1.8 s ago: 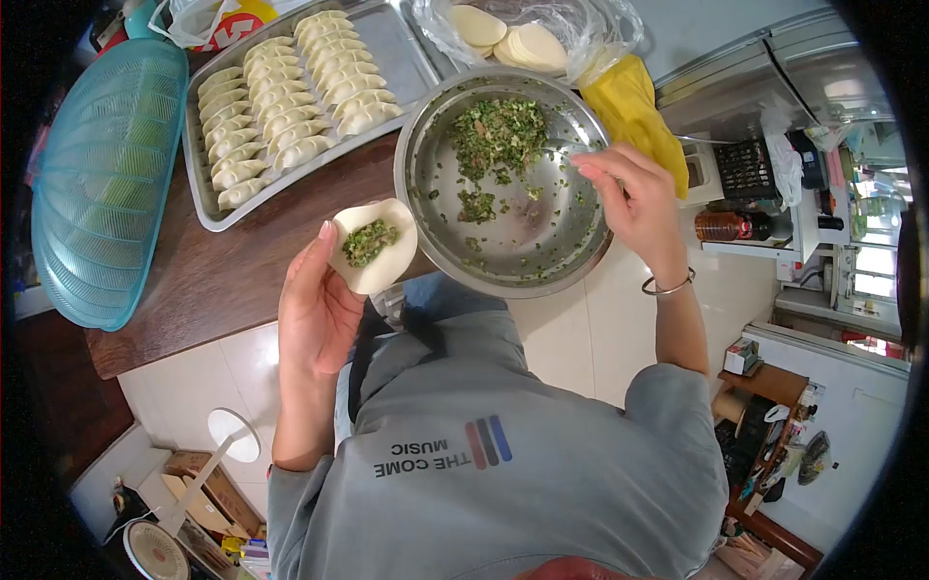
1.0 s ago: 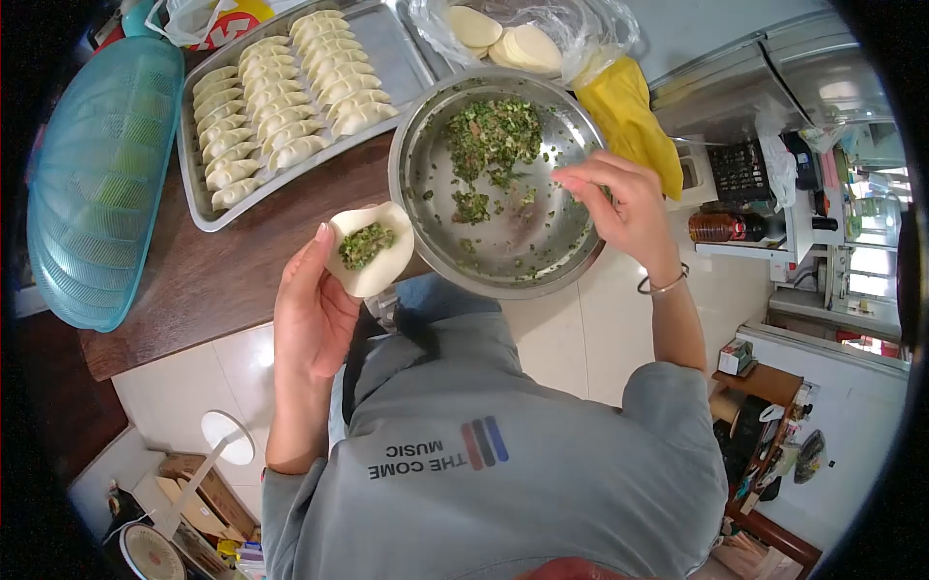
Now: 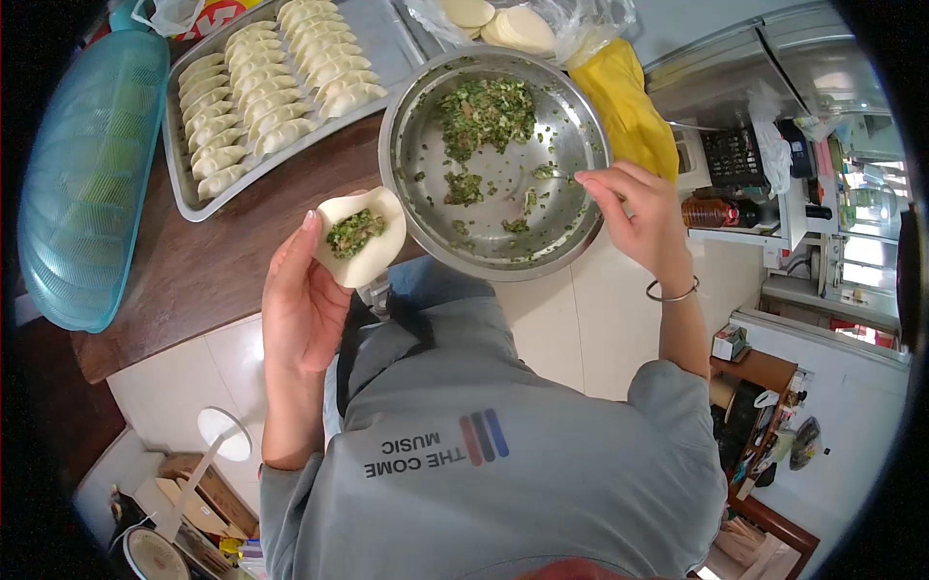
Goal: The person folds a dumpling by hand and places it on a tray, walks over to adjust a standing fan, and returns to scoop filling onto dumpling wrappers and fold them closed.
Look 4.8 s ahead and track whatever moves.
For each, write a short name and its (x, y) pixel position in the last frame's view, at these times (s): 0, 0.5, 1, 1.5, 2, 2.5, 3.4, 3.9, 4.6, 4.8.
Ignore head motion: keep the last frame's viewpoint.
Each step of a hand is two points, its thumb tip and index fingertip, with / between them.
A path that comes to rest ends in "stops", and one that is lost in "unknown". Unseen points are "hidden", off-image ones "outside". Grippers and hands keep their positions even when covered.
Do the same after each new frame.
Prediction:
metal spoon: (569, 177) (481, 233) (470, 109) (515, 131) (485, 202) (496, 278) (571, 454) (619, 308) (574, 110) (571, 122)
dumpling wrapper with filling: (358, 235) (358, 237) (352, 244) (405, 182) (412, 163) (420, 265) (488, 440) (461, 389) (446, 178) (459, 170)
right hand: (593, 192)/(586, 186) (490, 230)/(489, 230) (509, 77)/(490, 95) (591, 139)/(552, 128) (523, 251)/(515, 233) (554, 300)/(544, 294) (617, 455)/(604, 453) (653, 324)/(638, 317) (589, 110)/(589, 101) (561, 159)/(568, 127)

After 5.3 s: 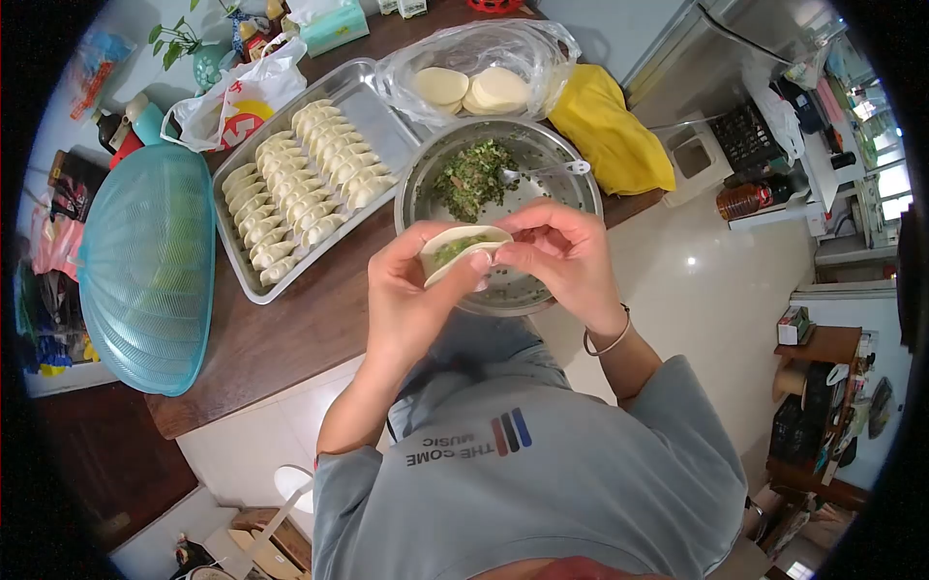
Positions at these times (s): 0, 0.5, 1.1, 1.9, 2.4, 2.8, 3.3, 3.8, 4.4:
left hand: (482, 255)/(474, 232) (475, 243)/(474, 223) (487, 251)/(483, 224) (478, 254)/(471, 215) (485, 256)/(478, 222) (490, 266)/(477, 220) (491, 266)/(470, 201) (485, 261)/(464, 194) (485, 264)/(450, 189)
right hand: (501, 255)/(499, 228) (506, 237)/(508, 224) (500, 253)/(497, 217) (509, 247)/(511, 214) (501, 248)/(500, 222) (504, 252)/(505, 222) (498, 257)/(492, 233) (485, 267)/(475, 229) (481, 264)/(474, 229)

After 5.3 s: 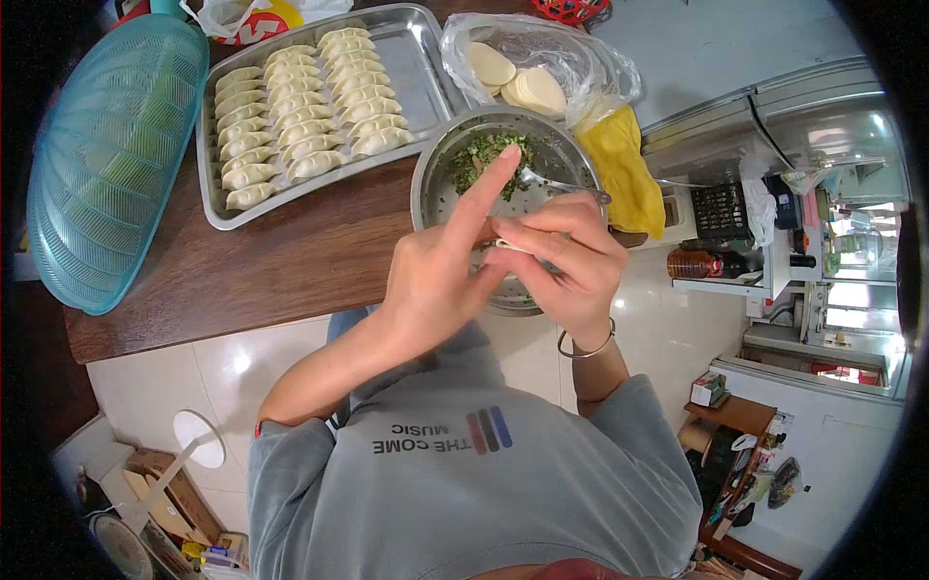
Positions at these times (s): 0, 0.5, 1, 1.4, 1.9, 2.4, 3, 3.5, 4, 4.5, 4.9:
dumpling wrapper with filling: (507, 245) (514, 223) (514, 210) (509, 213) (507, 220) (505, 221) (498, 232) (484, 202) (480, 213) stops
left hand: (502, 253)/(507, 152) (515, 236)/(511, 170) (471, 188)/(502, 195) (468, 200)/(480, 196) (471, 193)/(477, 184) (475, 191)/(479, 184) (494, 202)/(493, 201) (489, 195)/(494, 184) (501, 212)/(504, 200) (497, 211)/(491, 183) (470, 210)/(469, 193)
right hand: (492, 260)/(506, 224) (546, 199)/(545, 178) (547, 192)/(558, 207) (540, 192)/(543, 205) (529, 197)/(536, 205) (523, 201)/(528, 205) (520, 213)/(526, 219) (527, 221)/(523, 201) (521, 227)/(531, 213) (522, 219)/(529, 207) (514, 225)/(526, 196)

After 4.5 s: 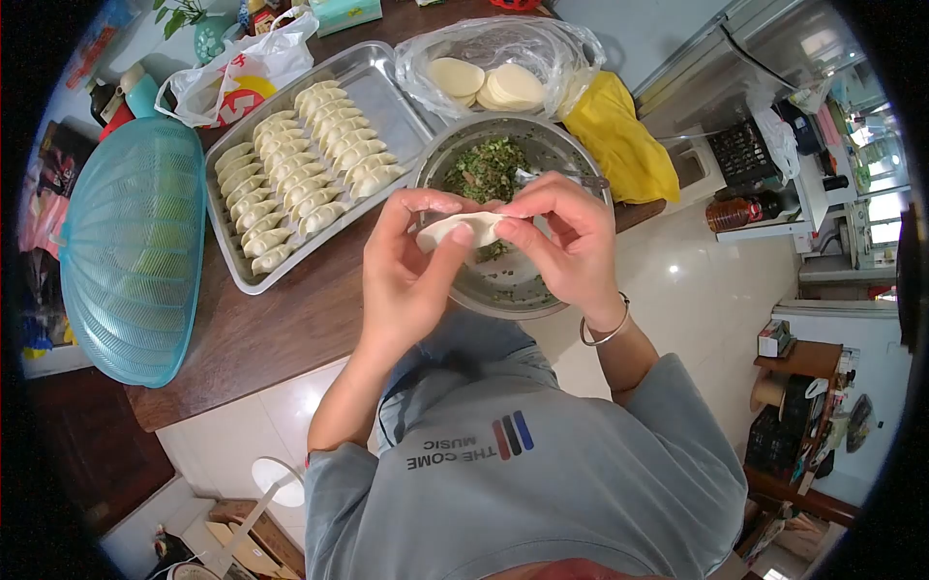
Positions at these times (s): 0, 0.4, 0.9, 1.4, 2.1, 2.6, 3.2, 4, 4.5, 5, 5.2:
dumpling wrapper with filling: (460, 231) (458, 235) (445, 238) (462, 236) (458, 239) (471, 234) (464, 236) (481, 239) (476, 234) (481, 236) (474, 232)
left hand: (471, 229)/(460, 204) (446, 235)/(441, 219) (450, 235)/(445, 223) (455, 234)/(465, 222) (476, 253)/(448, 194) (458, 254)/(453, 214) (435, 230)/(436, 211) (449, 237)/(449, 221) (446, 239)/(444, 218) (446, 236)/(444, 210) (445, 232)/(442, 198)
right hand: (500, 229)/(504, 216) (493, 237)/(495, 207) (477, 240)/(480, 226) (482, 232)/(485, 214) (487, 242)/(481, 213) (496, 224)/(491, 203) (476, 239)/(475, 228) (464, 257)/(459, 188) (462, 270)/(458, 192) (463, 271)/(456, 190) (464, 266)/(460, 185)

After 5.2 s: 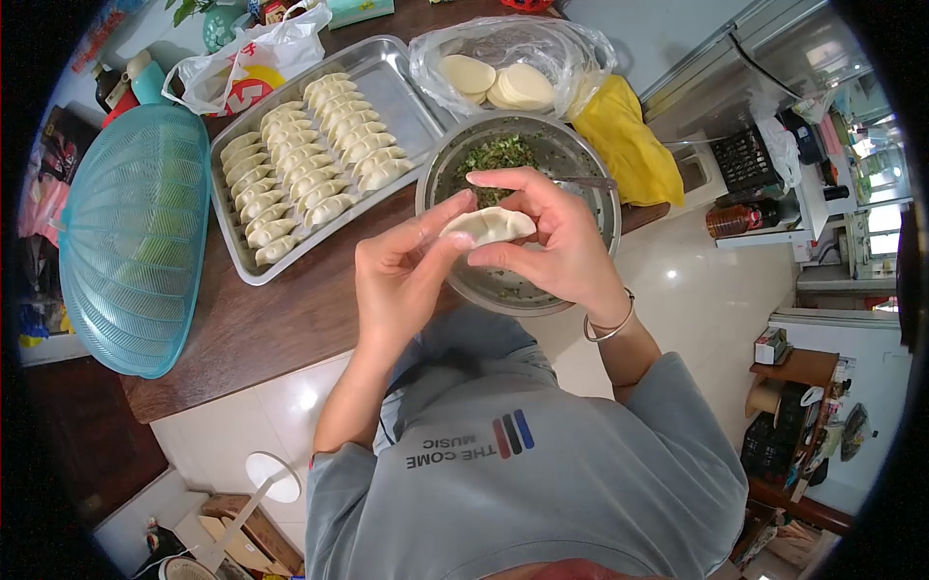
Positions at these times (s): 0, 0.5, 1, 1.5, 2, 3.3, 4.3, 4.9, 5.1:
dumpling wrapper with filling: (488, 226) (489, 235) (501, 237) (506, 235) (504, 204) (365, 59) (384, 61) stops
left hand: (459, 225)/(457, 192) (464, 231)/(468, 205) (480, 233)/(491, 209) (502, 237)/(515, 217) (450, 211)/(449, 176) (320, 252)/(308, 233) (317, 254)/(307, 233) (358, 266)/(353, 245) (363, 264)/(364, 242)
right hand: (477, 261)/(475, 179) (479, 263)/(474, 172) (485, 265)/(486, 150) (493, 259)/(502, 137) (487, 234)/(499, 136) (366, 51)/(371, 48) (428, 28)/(450, 32) (531, 89)/(532, 87) (532, 84)/(533, 84)

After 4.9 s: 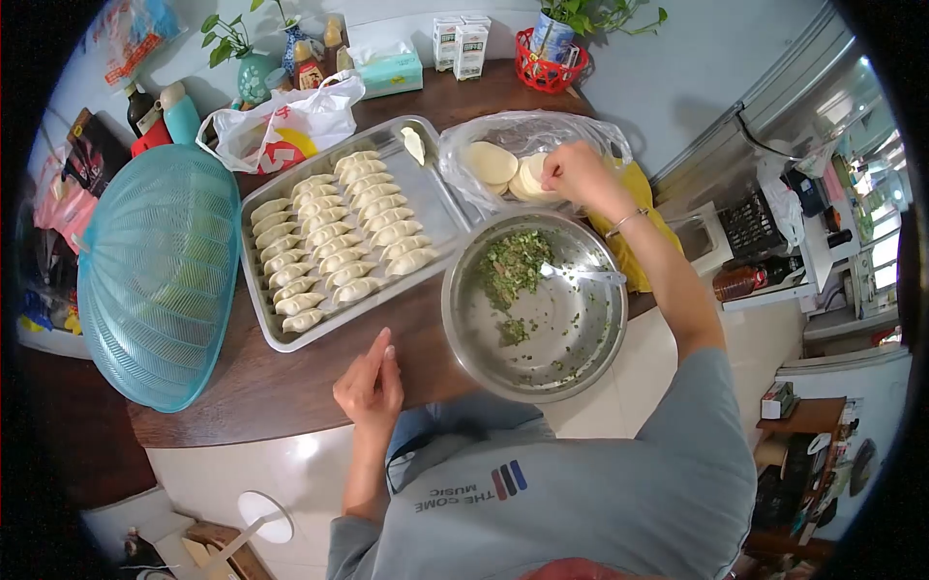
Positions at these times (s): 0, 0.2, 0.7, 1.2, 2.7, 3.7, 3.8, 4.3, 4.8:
metal spoon: (584, 274) (584, 274) (584, 274) (584, 274) (542, 334) (582, 290) (575, 305) (529, 323) (557, 315)
round dumpling wrapper: (541, 174) (542, 175) (574, 163) (523, 250) (477, 398) (502, 316) (506, 312) (502, 295) (511, 304)
left hand: (385, 349)/(382, 330) (390, 348)/(392, 329) (483, 314)/(490, 290) (538, 255)/(536, 239) (480, 397)/(485, 383) (466, 309)/(499, 295) (463, 305)/(498, 289) (463, 290)/(496, 277) (464, 296)/(502, 287)
right hand: (551, 183)/(551, 180) (552, 177)/(553, 176) (597, 143)/(600, 146) (604, 246)/(601, 236) (548, 335)/(548, 332) (625, 308)/(611, 301) (605, 328)/(599, 312) (554, 376)/(551, 361) (584, 363)/(587, 343)

